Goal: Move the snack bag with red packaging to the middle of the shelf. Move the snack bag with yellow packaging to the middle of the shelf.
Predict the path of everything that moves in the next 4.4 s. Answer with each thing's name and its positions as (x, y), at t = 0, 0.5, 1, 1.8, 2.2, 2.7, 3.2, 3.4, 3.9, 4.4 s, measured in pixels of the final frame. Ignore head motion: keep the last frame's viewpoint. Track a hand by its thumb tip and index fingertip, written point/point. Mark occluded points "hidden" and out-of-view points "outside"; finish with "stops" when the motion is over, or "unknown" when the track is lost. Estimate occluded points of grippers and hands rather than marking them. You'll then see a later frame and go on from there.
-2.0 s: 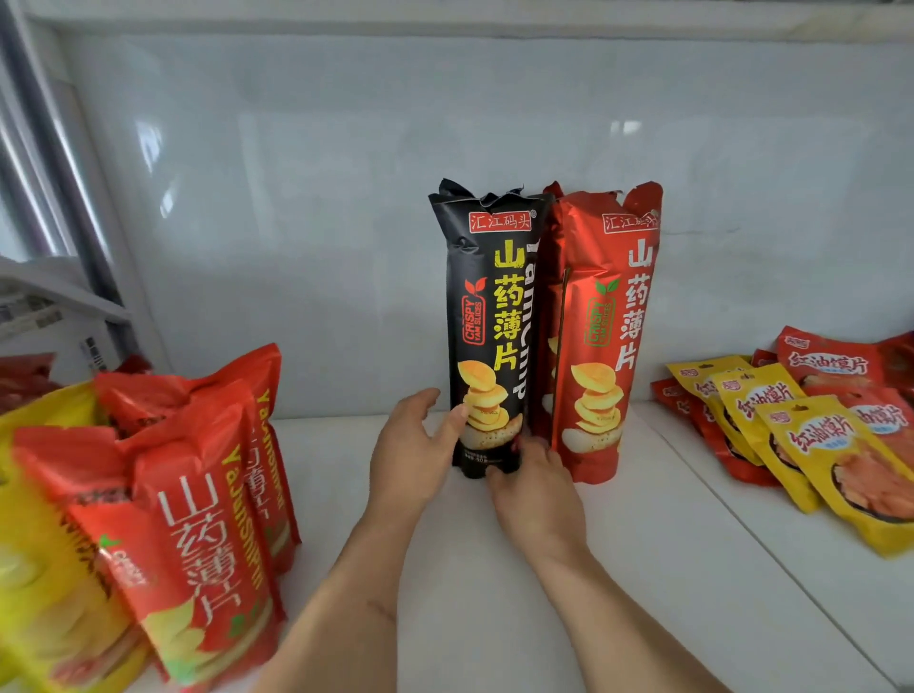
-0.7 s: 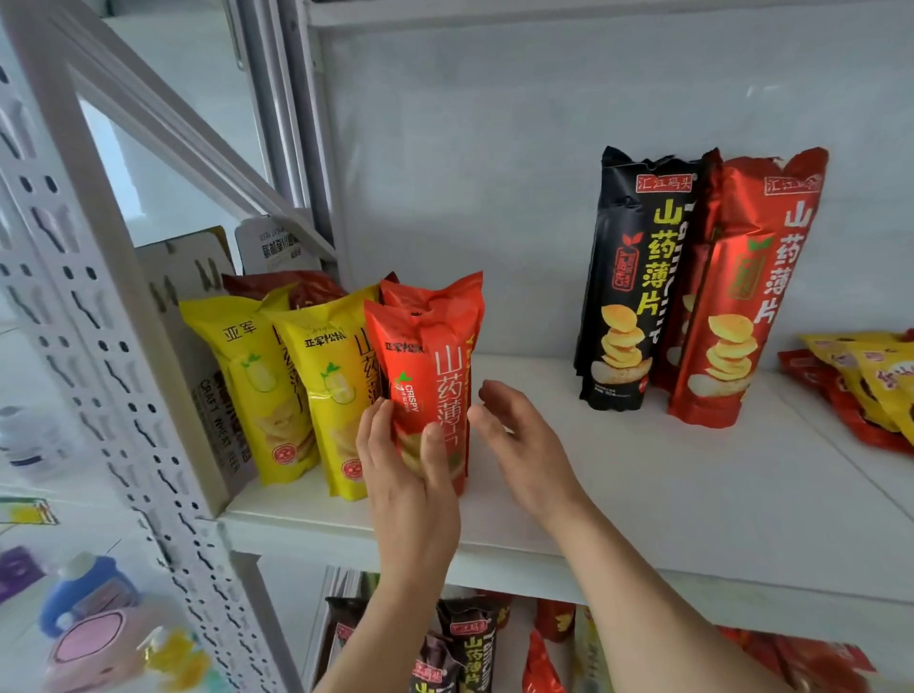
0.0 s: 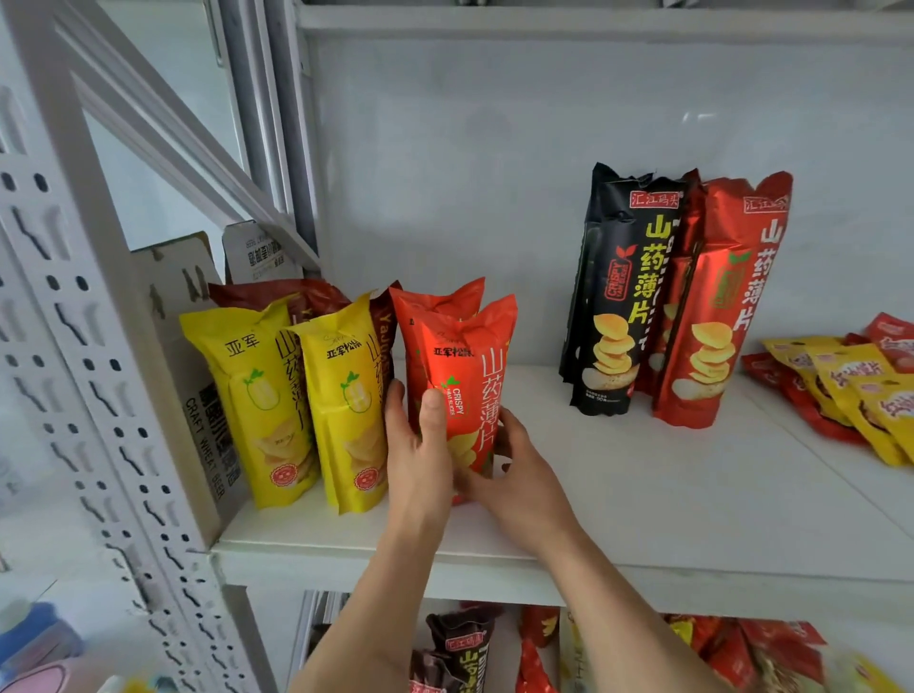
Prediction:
pair of small red yam chip bags: (457, 389) (482, 389) (538, 363) (531, 321) stops
left hand: (435, 385)/(397, 370) (448, 361)/(456, 357) (526, 341)/(514, 343) (520, 309)/(511, 314) (529, 310)/(512, 311) (523, 324)/(494, 326) (478, 408)/(466, 410) (463, 423)/(455, 425) (337, 450)/(339, 435) (273, 430)/(207, 415)
right hand: (440, 462)/(471, 413) (468, 454)/(494, 409) (513, 425)/(538, 385) (510, 375)/(541, 363) (512, 368)/(547, 356) (511, 381)/(556, 362) (514, 409)/(515, 396) (491, 421)/(490, 406) (359, 456)/(356, 439) (297, 475)/(336, 423)

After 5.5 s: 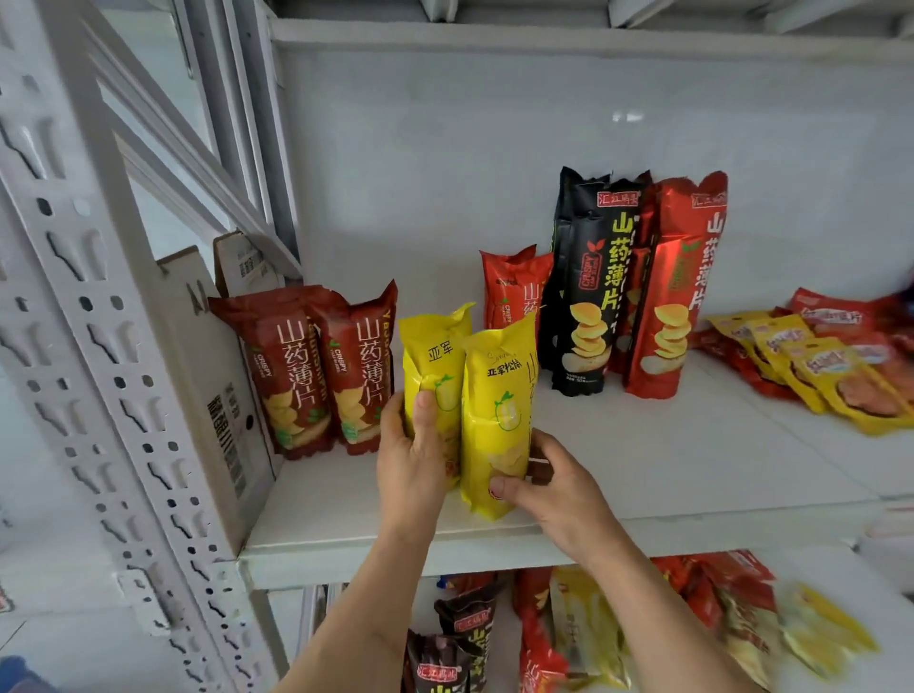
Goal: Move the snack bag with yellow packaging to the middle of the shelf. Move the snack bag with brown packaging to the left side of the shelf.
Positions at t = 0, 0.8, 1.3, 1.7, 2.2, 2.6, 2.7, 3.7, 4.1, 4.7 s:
pair of yellow yam chip bags: (471, 407) (474, 360) (458, 334) (455, 329) (460, 322) stops
pair of brown yam chip bags: (321, 372) (321, 372) (321, 372) (321, 372) (321, 372) (321, 372) (321, 372) (320, 366) (353, 368) (365, 363)
left hand: (422, 391)/(414, 384) (462, 347)/(425, 334) (428, 316)/(428, 315) (427, 312)/(434, 312) (431, 303)/(445, 307) (433, 305)/(435, 320) (440, 324)/(442, 338) (281, 373)/(233, 383) (313, 380)/(295, 370) (332, 345)/(344, 342)
right hand: (487, 486)/(506, 434) (470, 411)/(508, 387) (450, 383)/(486, 358) (456, 384)/(481, 350) (460, 371)/(485, 345) (469, 380)/(480, 359) (474, 383)/(480, 372) (337, 425)/(372, 387) (373, 429)/(398, 393) (366, 426)/(391, 394)

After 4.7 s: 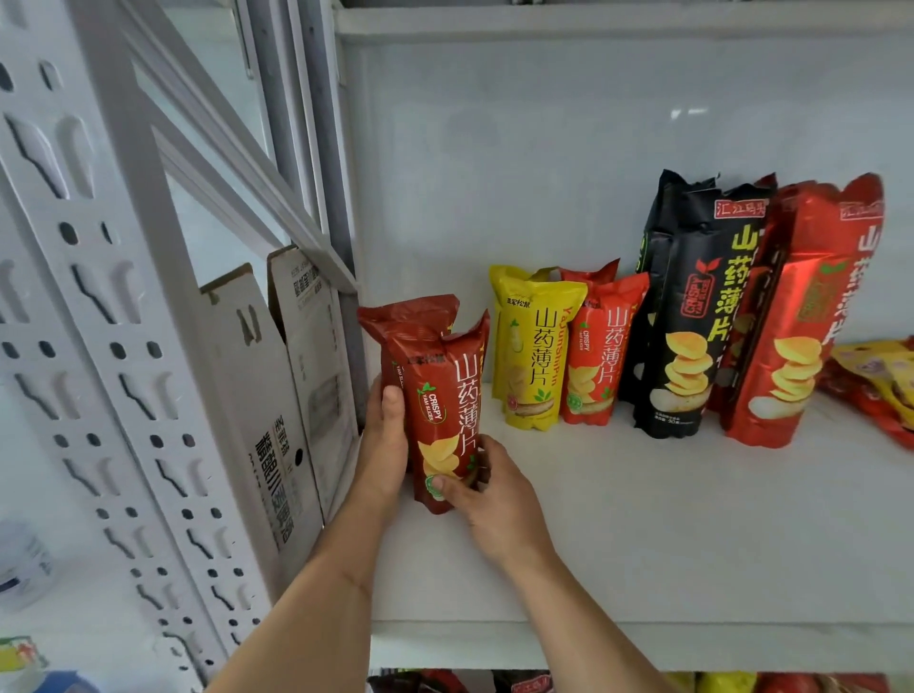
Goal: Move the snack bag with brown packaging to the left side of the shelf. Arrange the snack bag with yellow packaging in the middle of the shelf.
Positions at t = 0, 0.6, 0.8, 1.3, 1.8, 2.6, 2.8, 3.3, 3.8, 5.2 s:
pair of yellow yam chip bags: (533, 347) (533, 347) (533, 347) (533, 347) (533, 347) (535, 343) (530, 346) (532, 368) stops
pair of brown yam chip bags: (433, 400) (462, 371) (464, 362) (460, 342) (459, 336) (457, 341) (456, 343) (457, 340) (475, 348) hidden
stack of flat yellow snack packets: (883, 374) (883, 374) (883, 374) (883, 374) (883, 374) (883, 374) (883, 374) (883, 374) (883, 374) outside
left hand: (398, 382)/(405, 369) (424, 343)/(457, 350) (437, 330)/(456, 348) (444, 325)/(455, 333) (445, 323)/(452, 330) (468, 383)/(442, 362) (468, 383)/(444, 363) (464, 398)/(432, 393) (615, 472)/(610, 461) outside/(859, 397)
right hand: (431, 473)/(459, 435) (451, 432)/(484, 404) (455, 418)/(488, 392) (449, 395)/(481, 376) (449, 392)/(486, 376) (508, 402)/(552, 394) (515, 406)/(550, 391) (528, 416)/(544, 411) (693, 464)/(698, 468) outside

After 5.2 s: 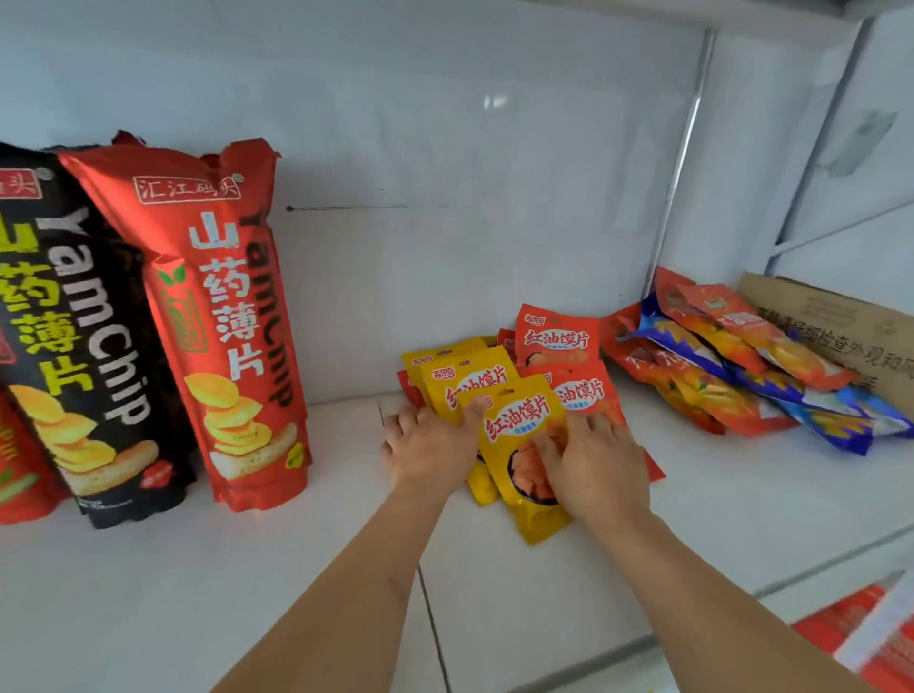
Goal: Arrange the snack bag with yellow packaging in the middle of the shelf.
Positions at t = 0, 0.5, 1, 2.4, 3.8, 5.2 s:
stack of flat yellow snack packets: (503, 436) (465, 442) (441, 435) (426, 436) (399, 418) (387, 446)
left hand: (477, 393)/(421, 411) (473, 401)/(429, 397) (455, 396)/(435, 377) (438, 398)/(436, 393) (397, 378)/(393, 371) (392, 389)/(366, 359)
right hand: (538, 427)/(568, 416) (510, 433)/(541, 420) (495, 420)/(513, 408) (467, 412)/(496, 387) (440, 414)/(444, 415) (467, 412)/(479, 397)

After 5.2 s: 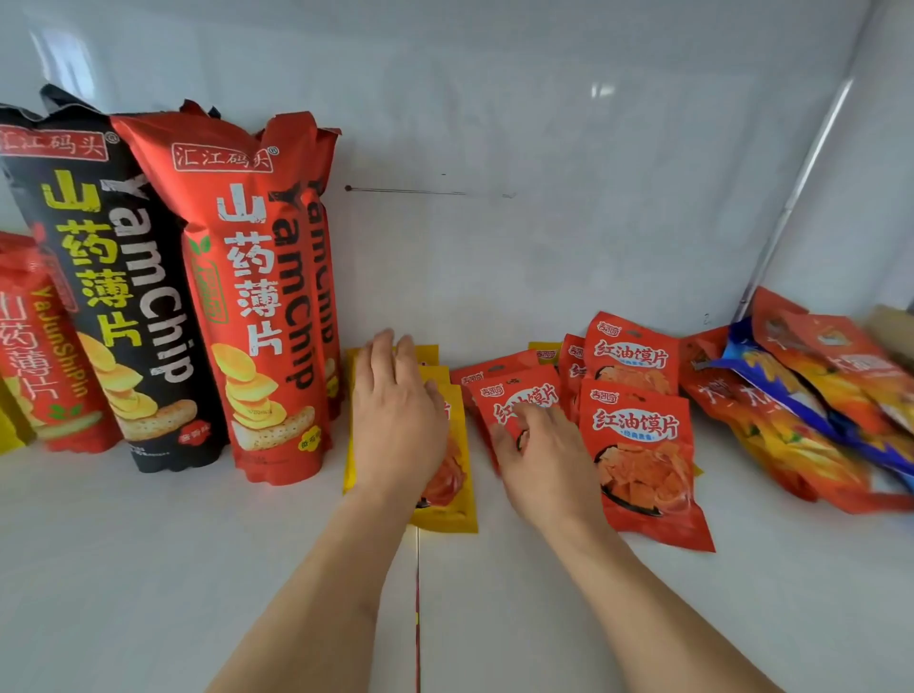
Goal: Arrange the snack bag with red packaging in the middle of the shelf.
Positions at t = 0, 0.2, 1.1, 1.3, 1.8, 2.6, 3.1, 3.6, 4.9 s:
stack of flat yellow snack packets: (411, 443) (384, 451) stops
pair of flat red snack packets: (636, 426) (636, 426) (618, 429) (617, 436) (620, 433) (578, 427) (556, 420) (538, 410) (507, 326)
flat red snack packet: (571, 369) (571, 369) (571, 369) (571, 369) (571, 369) (558, 409) (551, 400) (577, 388) (456, 433)
left hand: (422, 386)/(401, 350) (506, 389)/(482, 348) (584, 411)/(542, 376) (580, 408)/(535, 365) (593, 384)/(581, 402) (555, 392)/(543, 388) (524, 378)/(518, 380) (500, 369)/(494, 376) (497, 352)/(486, 356)
right hand: (498, 422)/(516, 408) (589, 409)/(611, 397) (642, 379)/(658, 359) (645, 374)/(633, 384) (627, 388)/(630, 383) (632, 392)/(640, 389) (621, 406)/(650, 372) (670, 380)/(679, 354) (589, 383)/(585, 389)

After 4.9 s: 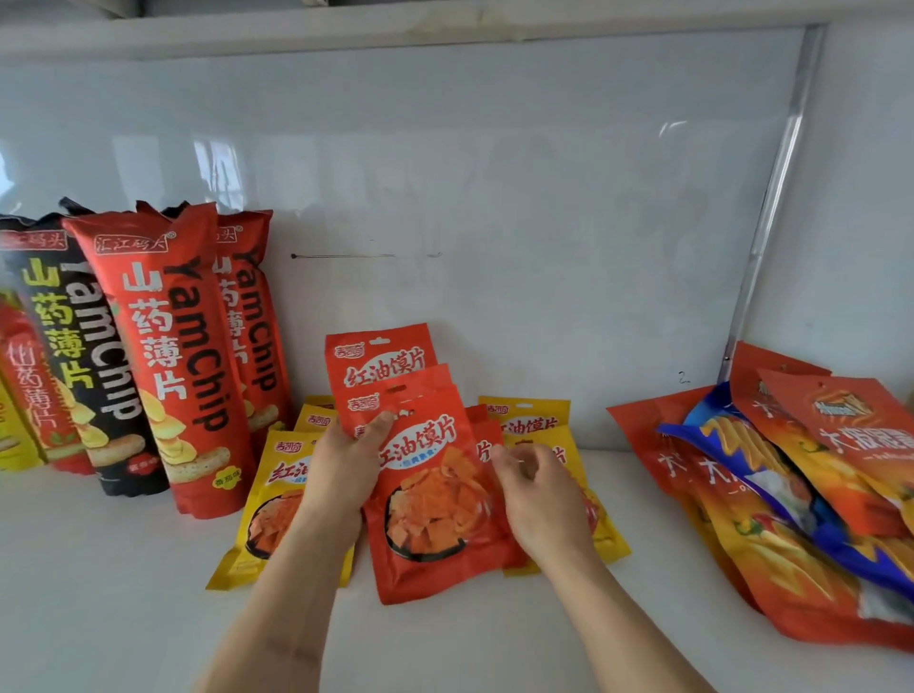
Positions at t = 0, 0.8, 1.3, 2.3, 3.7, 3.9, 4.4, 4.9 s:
pair of flat red snack packets: (393, 379) (367, 392) (363, 388) (363, 375) (404, 373) (405, 372) (420, 374) (433, 409)
flat red snack packet: (428, 486) (395, 502) (397, 501) (398, 414) (406, 416) (407, 416) (413, 417) (428, 437)
pair of flat red snack packets: (488, 450) (476, 466) (525, 464) (420, 521) (438, 517) (439, 520) (434, 534) (421, 549)
flat yellow snack packet: (588, 507) (588, 507) (588, 507) (588, 507) (613, 492) stops
left hand: (396, 405)/(392, 407) (365, 419)/(363, 423) (362, 418)/(360, 420) (359, 394)/(356, 410) (408, 431)/(393, 413) (409, 432)/(394, 414) (414, 444)/(410, 431) (424, 452)/(399, 435)
right hand: (496, 442)/(509, 448) (487, 468)/(491, 459) (555, 456)/(552, 444) (445, 513)/(446, 492) (509, 456)/(524, 467) (513, 453)/(524, 468) (446, 471)/(453, 470) (447, 497)/(480, 504)

